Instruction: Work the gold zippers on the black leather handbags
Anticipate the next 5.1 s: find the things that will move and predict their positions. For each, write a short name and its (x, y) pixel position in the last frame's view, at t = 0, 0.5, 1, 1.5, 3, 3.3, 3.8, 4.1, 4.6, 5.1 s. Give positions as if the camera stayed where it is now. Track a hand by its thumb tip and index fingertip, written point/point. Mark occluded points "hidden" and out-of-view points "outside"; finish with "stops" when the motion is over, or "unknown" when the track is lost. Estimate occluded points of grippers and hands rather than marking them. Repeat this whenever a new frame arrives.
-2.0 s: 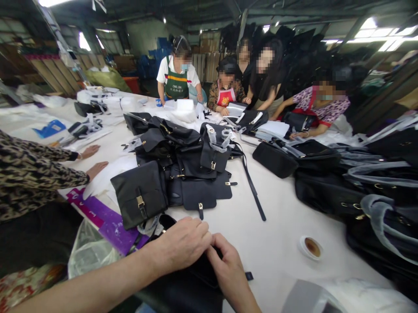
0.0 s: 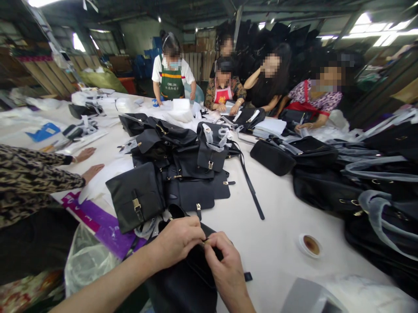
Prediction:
black leather backpack with gold zipper and wrapped handle: (185, 276) (186, 275) (187, 272) (189, 265) (175, 254) (173, 253) (172, 257) (173, 258) (175, 260) (177, 260)
left hand: (202, 237)/(204, 245) (201, 240)/(200, 244) (198, 240)/(190, 242) (174, 215)/(181, 210) (169, 233)/(177, 230) (170, 232)/(173, 226) (168, 228)/(170, 226) (165, 227)/(170, 234) (171, 228)/(170, 235) (174, 227)/(174, 233)
right hand: (206, 242)/(206, 253) (209, 244)/(207, 255) (210, 238)/(211, 250) (214, 236)/(216, 247) (195, 243)/(182, 243) (172, 234)/(166, 236) (172, 234)/(172, 244) (174, 234)/(173, 244) (177, 235)/(173, 238) (175, 233)/(174, 233)

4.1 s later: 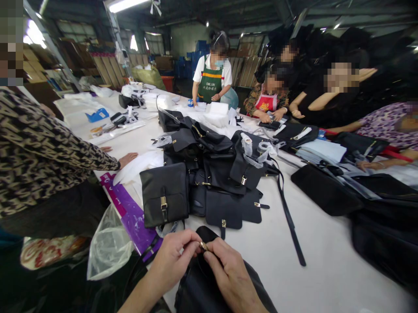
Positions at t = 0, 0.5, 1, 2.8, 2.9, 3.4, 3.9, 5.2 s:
black leather backpack with gold zipper and wrapped handle: (204, 283) (205, 285) (208, 286) (217, 249) (210, 264) (213, 278) (213, 276) (214, 269)
left hand: (198, 241)/(201, 251) (204, 244)/(202, 251) (206, 242)/(203, 249) (215, 229)/(209, 240) (211, 226)/(208, 239) (216, 240)/(215, 250) (211, 224)/(208, 234) (211, 212)/(207, 219)
right hand: (206, 251)/(203, 262) (209, 254)/(203, 256) (210, 253)/(207, 251) (219, 238)/(218, 244) (217, 243)/(217, 248) (219, 250)/(213, 256) (221, 253)/(213, 257) (221, 238)/(220, 245)

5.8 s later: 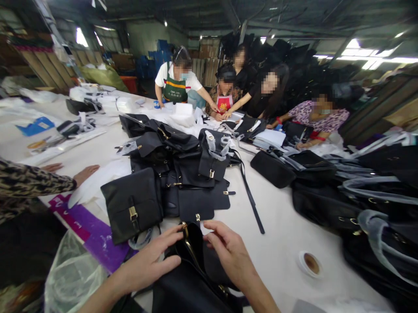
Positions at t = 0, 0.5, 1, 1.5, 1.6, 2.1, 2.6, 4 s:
black leather backpack with gold zipper and wrapped handle: (191, 278) (195, 282) (197, 285) (198, 293) (212, 259) (214, 248) (211, 247) (214, 242)
left hand: (179, 256)/(187, 235) (145, 242)/(158, 222) (166, 283)/(172, 279) (181, 240)/(180, 253) (193, 224)/(179, 243) (202, 207)/(195, 220) (207, 203)/(200, 213) (212, 208)/(207, 219)
right hand: (208, 235)/(202, 229) (228, 287)/(222, 265) (231, 254)/(239, 270) (241, 310)/(235, 253) (237, 301)/(234, 252) (246, 217)/(237, 223) (251, 250)/(243, 245) (266, 263)/(261, 254)

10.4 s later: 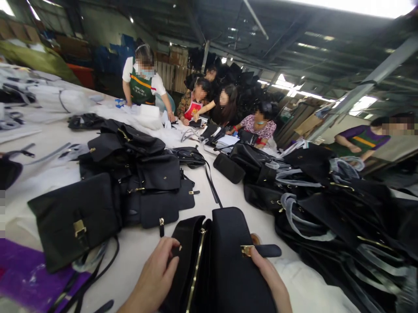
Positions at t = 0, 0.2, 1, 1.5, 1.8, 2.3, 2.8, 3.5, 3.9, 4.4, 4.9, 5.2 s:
black leather flap handbag with gold zipper: (216, 265) (213, 264) (218, 280) (206, 275) (204, 270) (203, 267) (201, 272) (195, 276) (194, 275) (194, 271) stops
left hand: (176, 255)/(181, 251) (180, 258)/(180, 239) (183, 263)/(183, 269) (192, 245)/(201, 229) (191, 241)/(198, 233) (197, 238)/(193, 239) (189, 237)/(193, 242) (183, 236)/(189, 239) (179, 239)/(183, 233) (185, 232)/(186, 233) (182, 230)/(188, 232) (181, 228)/(186, 230)
right hand: (250, 246)/(237, 248) (250, 246)/(236, 250) (261, 267)/(259, 285) (234, 259)/(227, 255) (206, 238)/(200, 226) (203, 232)/(198, 238) (197, 232)/(195, 238) (192, 232)/(189, 238) stops

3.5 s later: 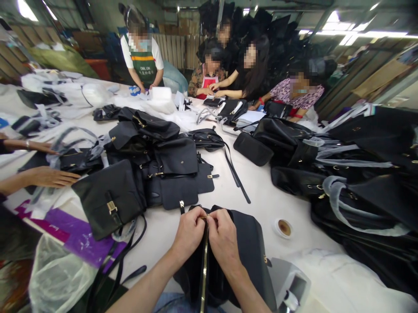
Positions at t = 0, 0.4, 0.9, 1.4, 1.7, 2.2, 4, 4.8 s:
black leather flap handbag with gold zipper: (216, 259) (214, 258) (214, 255) (214, 252) (214, 254) (213, 248) (216, 223) (209, 256)
left hand: (201, 220)/(207, 223) (198, 223)/(202, 217) (203, 216)/(205, 217) (200, 214)/(206, 216) (199, 212)/(205, 214) (202, 215)/(204, 219) (199, 214)/(204, 215) (200, 218)/(201, 222)

